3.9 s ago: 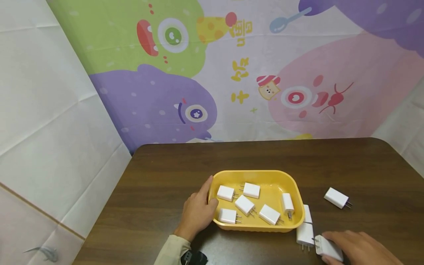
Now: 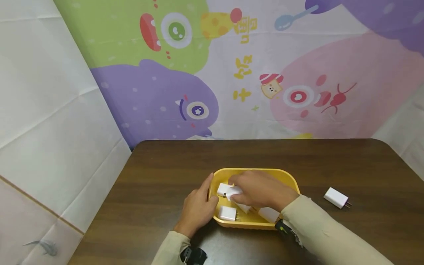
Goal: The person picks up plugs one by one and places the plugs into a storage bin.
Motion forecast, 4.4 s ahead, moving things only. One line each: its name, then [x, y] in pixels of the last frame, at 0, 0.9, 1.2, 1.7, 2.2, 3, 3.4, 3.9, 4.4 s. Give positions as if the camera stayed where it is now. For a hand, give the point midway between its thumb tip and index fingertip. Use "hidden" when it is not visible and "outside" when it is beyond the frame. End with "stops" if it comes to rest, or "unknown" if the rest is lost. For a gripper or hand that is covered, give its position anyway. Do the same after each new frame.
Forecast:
right hand: [228, 189] [240, 192] [249, 192] [269, 190] [283, 190] [292, 194] [299, 197] [305, 198] [312, 197]

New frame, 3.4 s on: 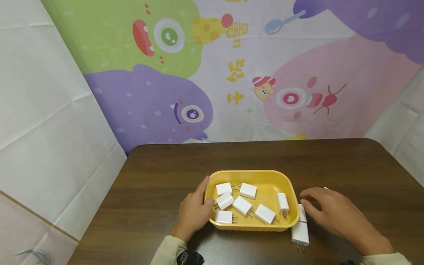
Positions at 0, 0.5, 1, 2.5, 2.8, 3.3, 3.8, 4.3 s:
white charger plug: [327, 188] [327, 188] [327, 188] [330, 196] [330, 197] [330, 201] [328, 200] [325, 198]
right hand: [293, 197] [300, 199] [307, 197] [319, 193] [321, 194] [318, 196] [316, 195] [312, 194]

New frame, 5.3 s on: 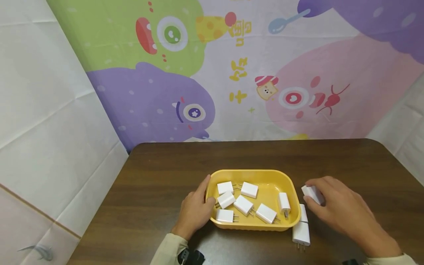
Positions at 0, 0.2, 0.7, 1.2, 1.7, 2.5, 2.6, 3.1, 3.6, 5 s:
white charger plug: [312, 194] [307, 194] [291, 195] [279, 197] [272, 191] [263, 184] [263, 184] [263, 192] stops
right hand: [298, 190] [294, 189] [280, 191] [268, 193] [261, 188] [254, 182] [254, 181] [257, 181] [263, 180] [295, 190]

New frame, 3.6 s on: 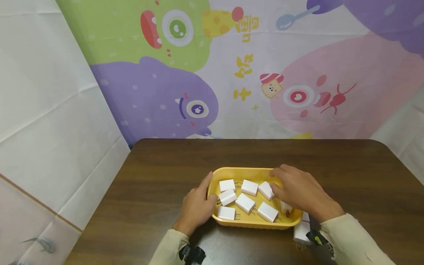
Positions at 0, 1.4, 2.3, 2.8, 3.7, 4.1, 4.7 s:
right hand: [266, 179] [298, 189] [293, 206] [292, 209] [292, 203] stops

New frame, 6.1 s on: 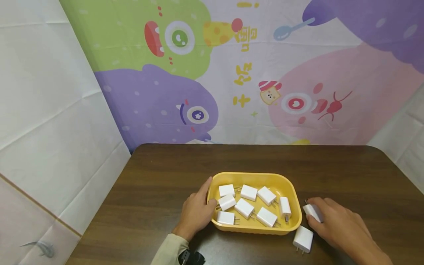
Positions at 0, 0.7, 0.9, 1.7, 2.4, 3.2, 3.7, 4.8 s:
white charger plug: [312, 213] [315, 206] [314, 204] [291, 204] [271, 209] [256, 214] [250, 221] [252, 221]
right hand: [301, 206] [303, 199] [302, 197] [280, 198] [259, 204] [246, 206] [250, 207] [289, 209]

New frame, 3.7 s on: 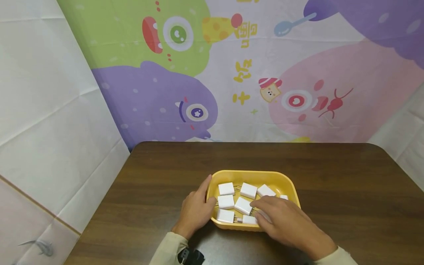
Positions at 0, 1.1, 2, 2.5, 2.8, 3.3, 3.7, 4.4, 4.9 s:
white charger plug: [302, 239] [302, 239] [303, 236] [303, 236] [303, 236] [310, 234] [318, 226] stops
right hand: [250, 205] [289, 208] [292, 226] [289, 232] [291, 233] [296, 228] [307, 221] [311, 225] [307, 224]

